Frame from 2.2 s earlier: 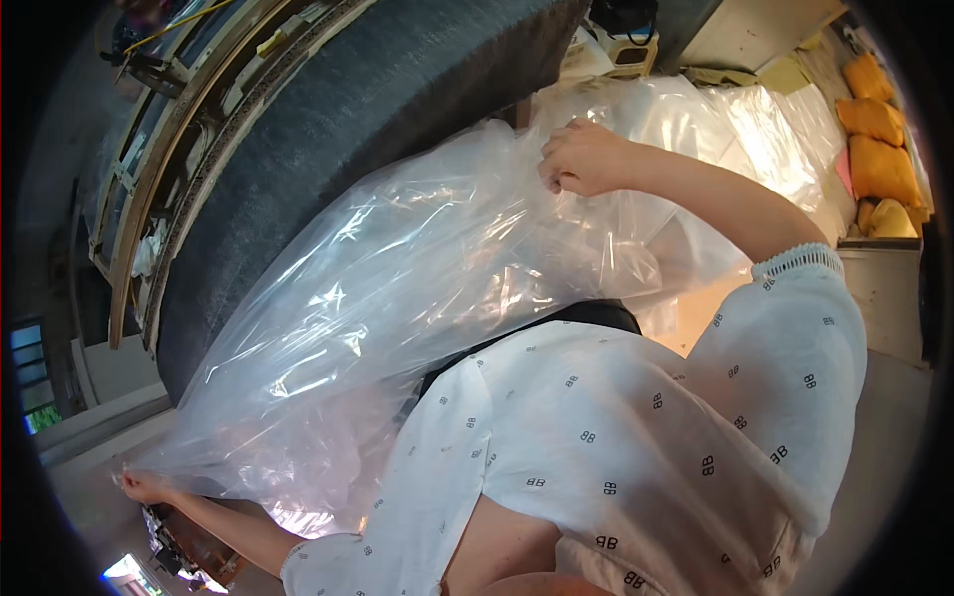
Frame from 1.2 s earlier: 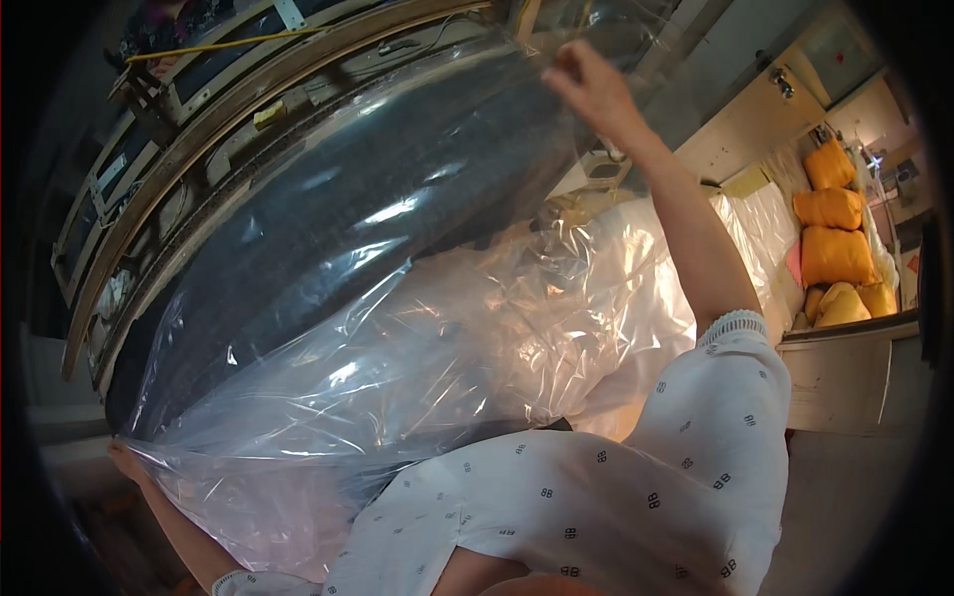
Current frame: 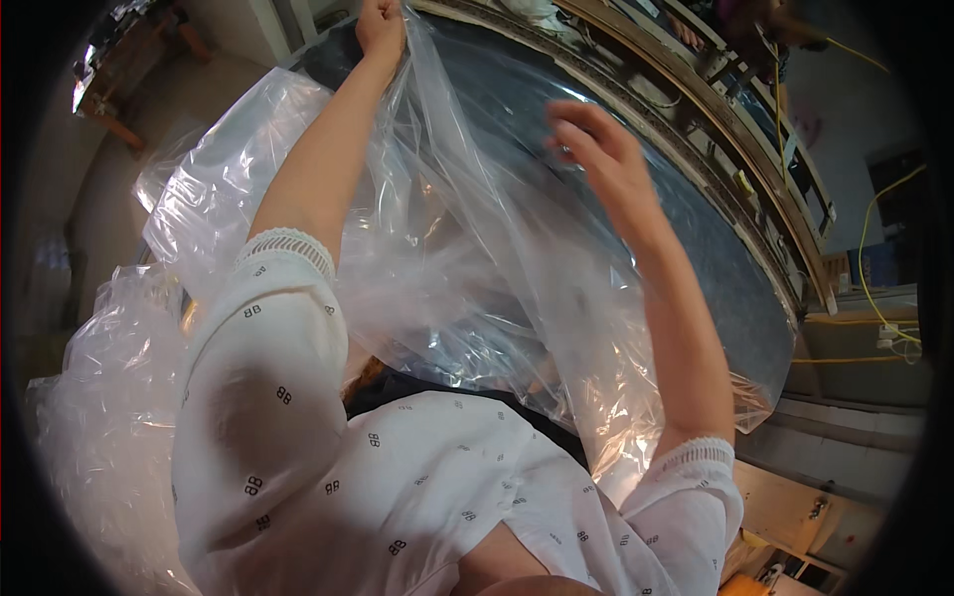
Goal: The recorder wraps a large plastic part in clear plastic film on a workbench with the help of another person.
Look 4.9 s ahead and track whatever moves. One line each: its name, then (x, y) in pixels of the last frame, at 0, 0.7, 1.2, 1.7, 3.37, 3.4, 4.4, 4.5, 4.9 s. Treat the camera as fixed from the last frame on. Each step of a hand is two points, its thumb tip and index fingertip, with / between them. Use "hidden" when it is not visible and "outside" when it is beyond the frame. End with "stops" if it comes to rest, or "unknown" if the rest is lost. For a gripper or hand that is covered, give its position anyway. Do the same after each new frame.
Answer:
large clear plastic film bag: (492, 276) (538, 239) (593, 313) (656, 352) (589, 341) (588, 342) (597, 343) (623, 341) (622, 323)
left hand: (392, 7)/(385, 2) (410, 1)/(404, 1) (395, 1)/(390, 1) (383, 2)/(374, 1) (210, 70)/(207, 77) (207, 73)/(204, 81) (179, 92)/(179, 91) (251, 32)/(261, 34) outside
right hand: (566, 130)/(555, 113) (616, 371)/(570, 330) (652, 511)/(699, 494) (855, 449)/(866, 471) (785, 375)/(787, 377) (787, 376)/(788, 377) (805, 369)/(803, 365) (821, 395)/(821, 393) (795, 395)/(796, 402)

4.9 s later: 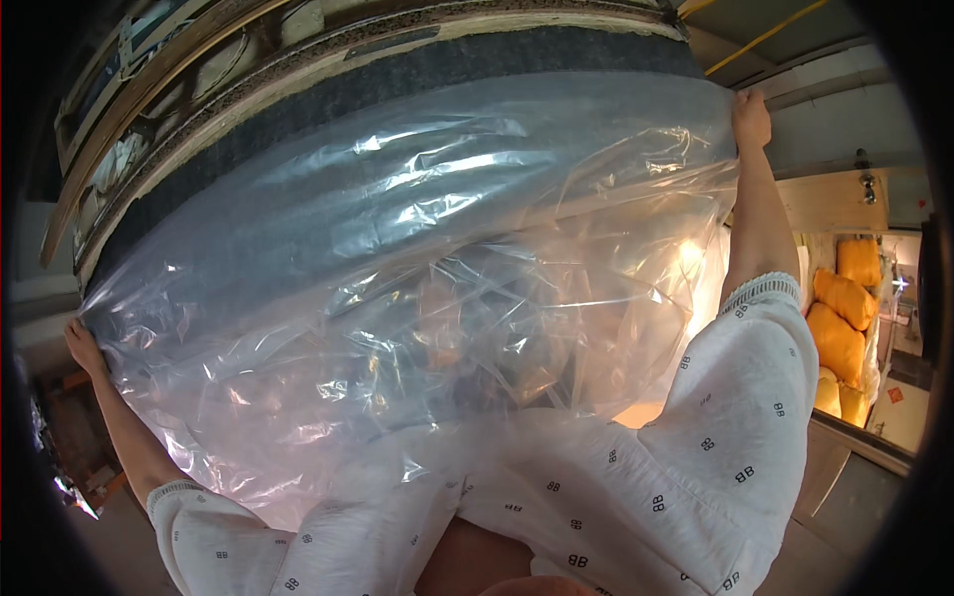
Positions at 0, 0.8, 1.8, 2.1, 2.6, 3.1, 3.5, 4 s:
large clear plastic film bag: (432, 276) (405, 304) (330, 259) (325, 244) (317, 254) (313, 242) (248, 314) (247, 321)
left hand: (74, 317)/(73, 317) (67, 410)/(68, 403) (88, 244)/(90, 243) (89, 229)/(87, 229) (78, 270)/(79, 264) (81, 243)/(94, 240) (42, 367)/(53, 336) (62, 398)/(58, 386)
right hand: (739, 92)/(747, 97) (568, 139)/(564, 100) (645, 10)/(646, 10) (649, 7)/(651, 10) (666, 3)/(668, 9) (667, 1)/(655, 13) (659, 65)/(671, 43) (660, 75)/(668, 54)

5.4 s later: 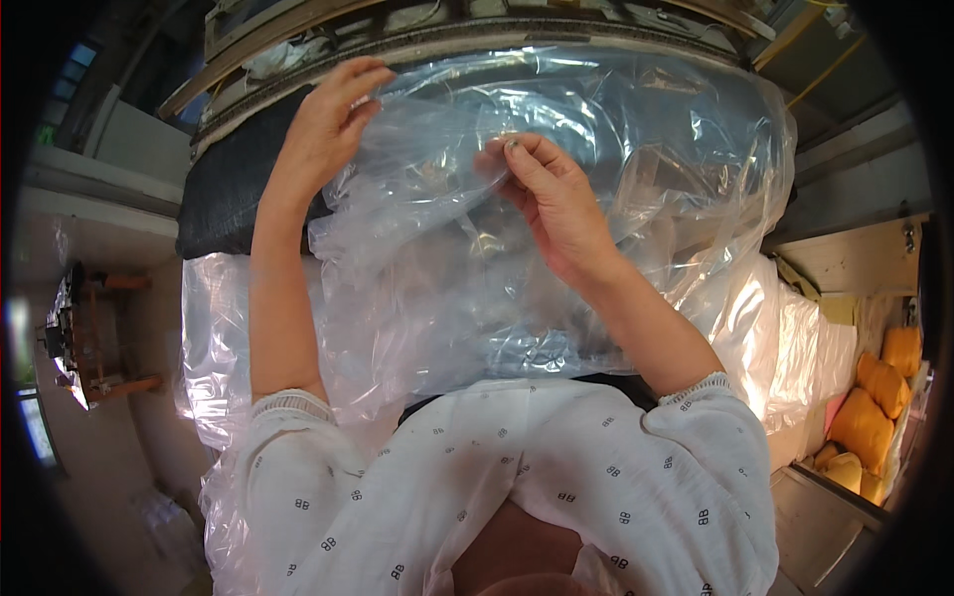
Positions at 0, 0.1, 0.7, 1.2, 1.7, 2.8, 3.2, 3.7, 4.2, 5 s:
large clear plastic film bag: (537, 238) (526, 216) (541, 208) (557, 213) (556, 201) (560, 209) (561, 222) (564, 216) (569, 212) (553, 217)
left hand: (375, 105)/(391, 80) (382, 119)/(379, 116) (426, 75)/(418, 76) (425, 48)/(414, 53) (428, 43)/(399, 63) (405, 84)/(405, 94) (400, 99)/(398, 89) (396, 95)/(392, 84) (393, 100)/(386, 95) (282, 152)/(281, 140)
right hand: (517, 147)/(497, 149) (534, 129)/(519, 134) (574, 43)/(576, 43) (566, 35)/(573, 37) (579, 35)/(597, 35) (576, 56)/(575, 55) (597, 85)/(605, 75) (609, 102)/(618, 96) (712, 128)/(727, 121) (678, 133)/(691, 103)

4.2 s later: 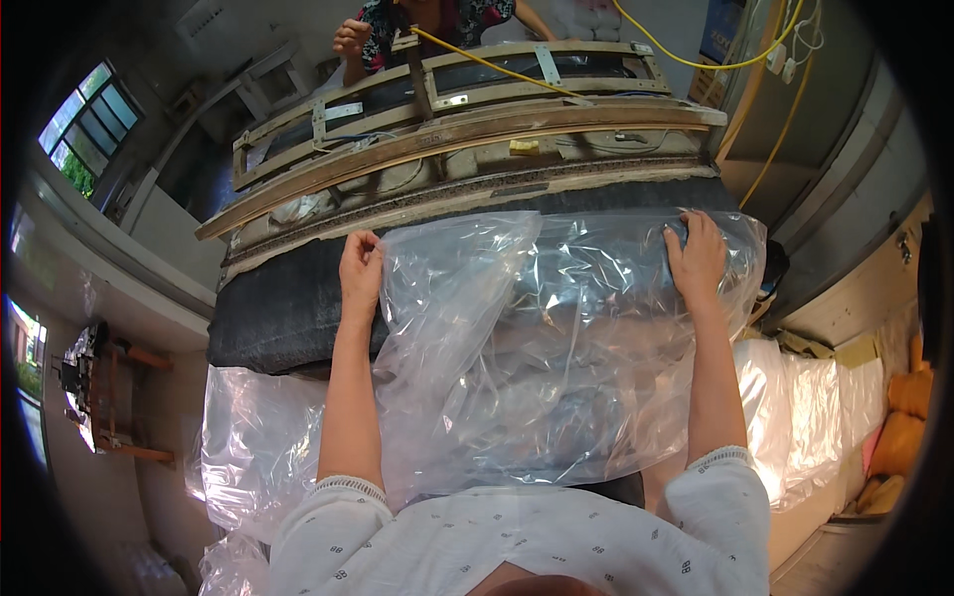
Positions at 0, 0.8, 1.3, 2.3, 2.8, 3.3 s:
large clear plastic film bag: (537, 343) (525, 347) (445, 365) (487, 350) (490, 354) (467, 360)
left hand: (382, 247)/(376, 242) (292, 284)/(291, 273) (180, 380)/(182, 374) (316, 305)/(313, 307) (302, 318)/(300, 318) (270, 364)/(269, 363)
right hand: (672, 232)/(687, 220) (636, 249)/(648, 213) (582, 312)/(582, 270) (632, 235)/(645, 209) (649, 210)/(657, 200) (643, 165)/(642, 167)

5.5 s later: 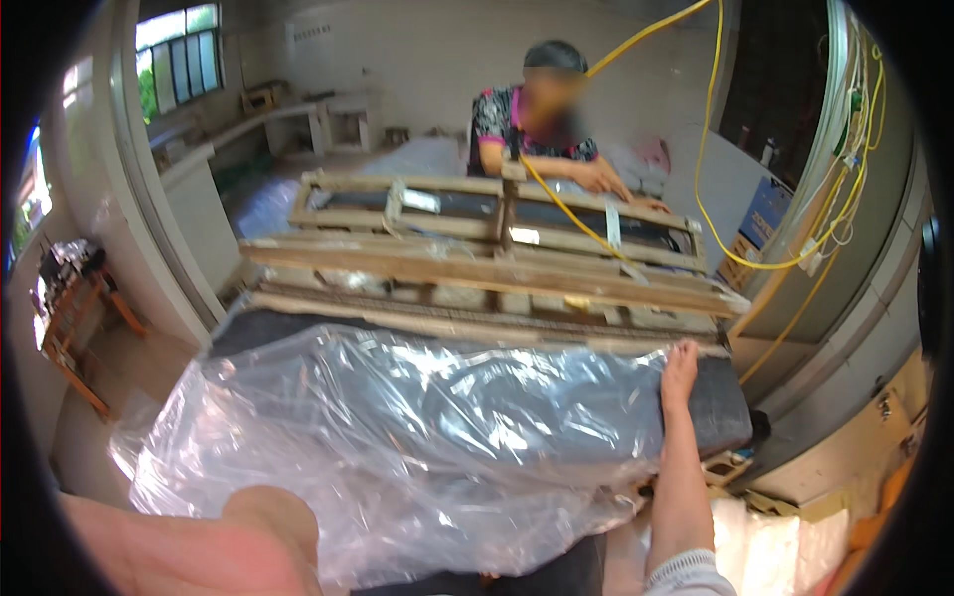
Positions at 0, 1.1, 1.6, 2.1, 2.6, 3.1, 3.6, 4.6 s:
large clear plastic film bag: (410, 440) (444, 463) (472, 458) (478, 452) (463, 440) (459, 440) (465, 436) (464, 449)
right hand: (679, 351)/(680, 352) (689, 349)/(690, 349) (685, 352)/(686, 351) (671, 349)/(670, 349) (666, 336)/(666, 337) (671, 337)/(683, 341) (676, 336)/(681, 349) (659, 391)/(672, 394)

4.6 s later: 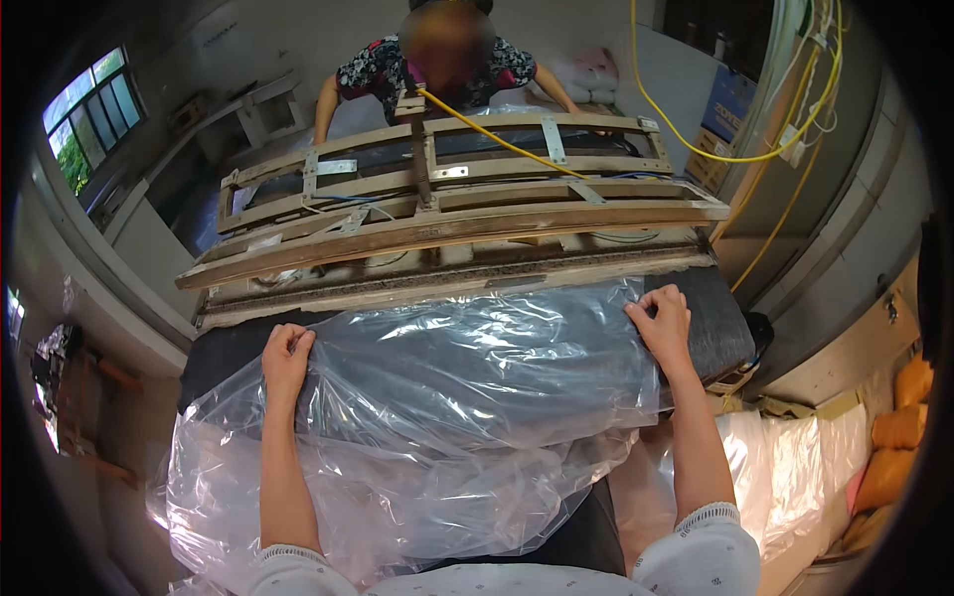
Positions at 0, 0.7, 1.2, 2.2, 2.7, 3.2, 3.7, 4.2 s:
large clear plastic film bag: (425, 425) (416, 431) (417, 425) (412, 437) (417, 447) (413, 430) (384, 481) (332, 492)
left hand: (309, 338)/(303, 340) (311, 332)/(305, 333) (309, 333)/(305, 334) (307, 347)/(301, 340) (534, 517)/(534, 491) (526, 521)/(543, 486) (199, 462)/(211, 424) (179, 512)/(170, 501)
right hand: (631, 310)/(647, 311) (633, 303)/(644, 304) (635, 305)/(646, 306) (630, 300)/(642, 301) (630, 299)/(642, 302) (631, 298)/(642, 300) (571, 332)/(584, 327) (494, 463)/(511, 470)

